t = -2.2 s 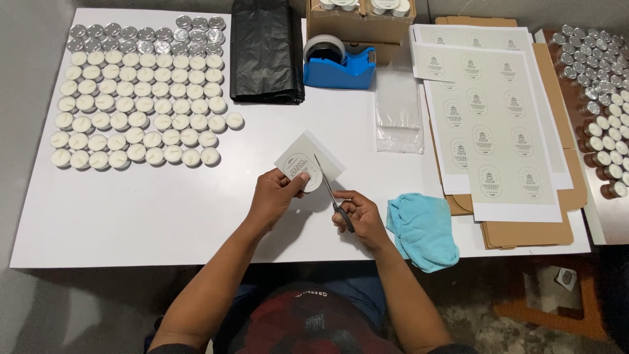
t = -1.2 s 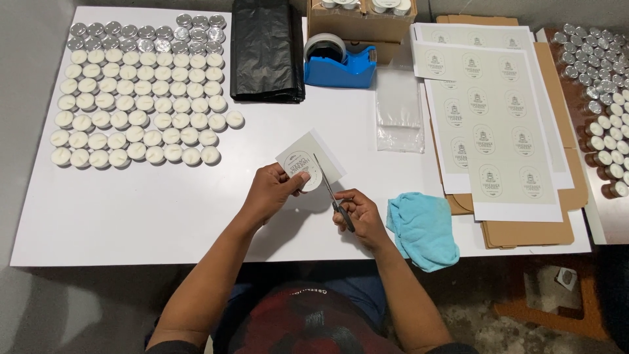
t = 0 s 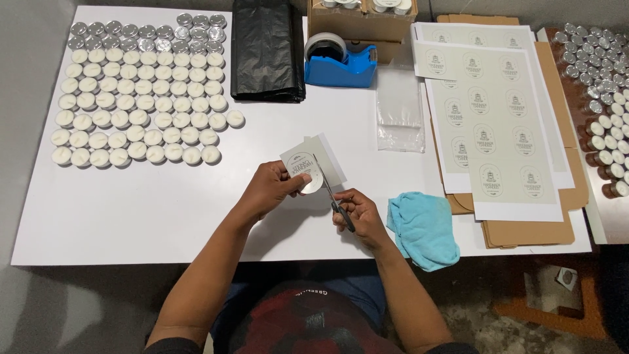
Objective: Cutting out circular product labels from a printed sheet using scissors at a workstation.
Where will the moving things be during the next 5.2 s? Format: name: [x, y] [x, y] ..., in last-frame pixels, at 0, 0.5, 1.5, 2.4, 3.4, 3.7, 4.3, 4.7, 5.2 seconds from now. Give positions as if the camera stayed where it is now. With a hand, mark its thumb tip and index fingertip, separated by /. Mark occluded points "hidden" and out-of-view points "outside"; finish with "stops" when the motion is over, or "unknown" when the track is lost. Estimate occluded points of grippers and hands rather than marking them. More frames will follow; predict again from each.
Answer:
oval printed label: [306, 172] [307, 172] [308, 170] [314, 173] [313, 173] [313, 173] [312, 174] [313, 176] [320, 181]
square paper label border: [325, 157] [328, 158] [329, 157] [331, 160] [330, 161] [329, 160] [330, 161] [331, 161] [336, 165]
left hand: [306, 180]/[305, 174] [307, 180]/[307, 173] [311, 177]/[309, 173] [311, 164]/[315, 179] [310, 165]/[314, 178] [310, 166]/[313, 178] [311, 167]/[314, 178] [311, 169]/[314, 180] [317, 174]/[319, 186]
right hand: [331, 218]/[333, 197] [333, 218]/[335, 200] [332, 215]/[335, 198] [333, 214]/[336, 197] [333, 213]/[336, 197] [332, 214]/[335, 197] [330, 216]/[337, 197] [331, 217]/[335, 184] [333, 214]/[335, 188]

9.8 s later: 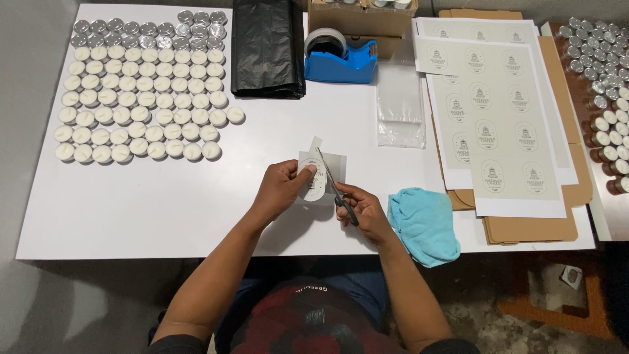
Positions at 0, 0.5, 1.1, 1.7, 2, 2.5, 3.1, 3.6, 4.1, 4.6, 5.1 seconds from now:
black-handled scissors: [337, 193] [338, 193] [337, 194] [326, 200] stops
oval printed label: [313, 179] [312, 179] [308, 178] [299, 182] [301, 179] [301, 177] [297, 177] stops
square paper label border: [333, 167] [333, 169] [331, 169] [324, 175] [327, 171] [328, 169] [323, 169] [322, 169] [321, 169] [318, 166] [314, 164]

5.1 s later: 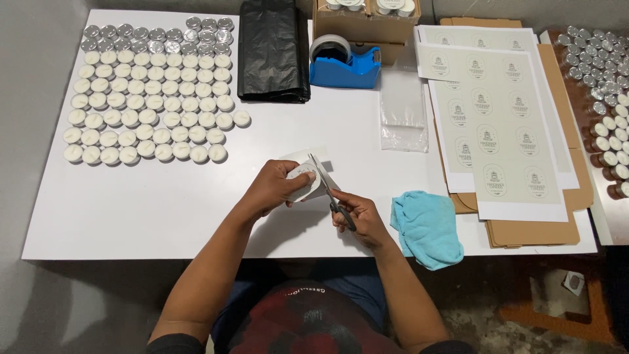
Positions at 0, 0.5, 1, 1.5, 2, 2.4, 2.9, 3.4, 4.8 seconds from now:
square paper label border: [319, 165] [315, 156] [314, 150] [314, 151] [316, 150] [318, 149] [318, 150] [319, 153] [326, 155]
left hand: [312, 178]/[309, 183] [308, 165]/[310, 171] [313, 170]/[311, 173] [310, 172]/[306, 173] [309, 175]/[306, 174] [307, 175]/[306, 175] [309, 176]/[306, 175] [307, 179]/[305, 177] [306, 169]/[302, 177]

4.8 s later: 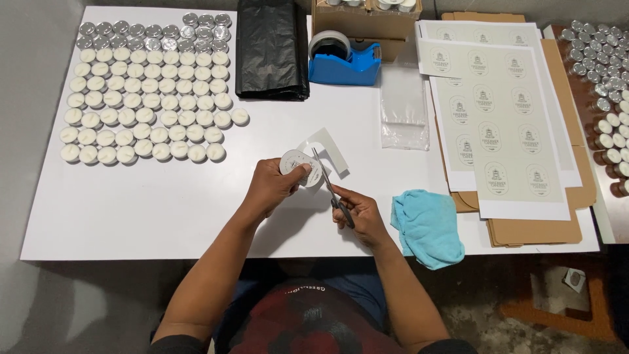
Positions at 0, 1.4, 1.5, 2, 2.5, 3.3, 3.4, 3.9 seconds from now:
black-handled scissors: [334, 196] [334, 195] [340, 190] [402, 166] [489, 169] [477, 171] stops
oval printed label: [300, 168] [297, 168] [294, 168] [263, 170] stops
square paper label border: [325, 154] [318, 177] [312, 176] [312, 176] [312, 176] [312, 176] [309, 176] [340, 158]
left hand: [306, 169]/[302, 177] [303, 171]/[299, 173] [299, 170]/[295, 173] [263, 178]/[265, 172] [263, 180]/[267, 177] [261, 179]/[263, 175] stops
right hand: [332, 213]/[331, 188] [331, 213]/[332, 188] [334, 207]/[336, 184] [403, 188]/[407, 161] [487, 182]/[496, 174] [338, 158]/[332, 144] [318, 162]/[308, 147] [348, 137]/[344, 131]

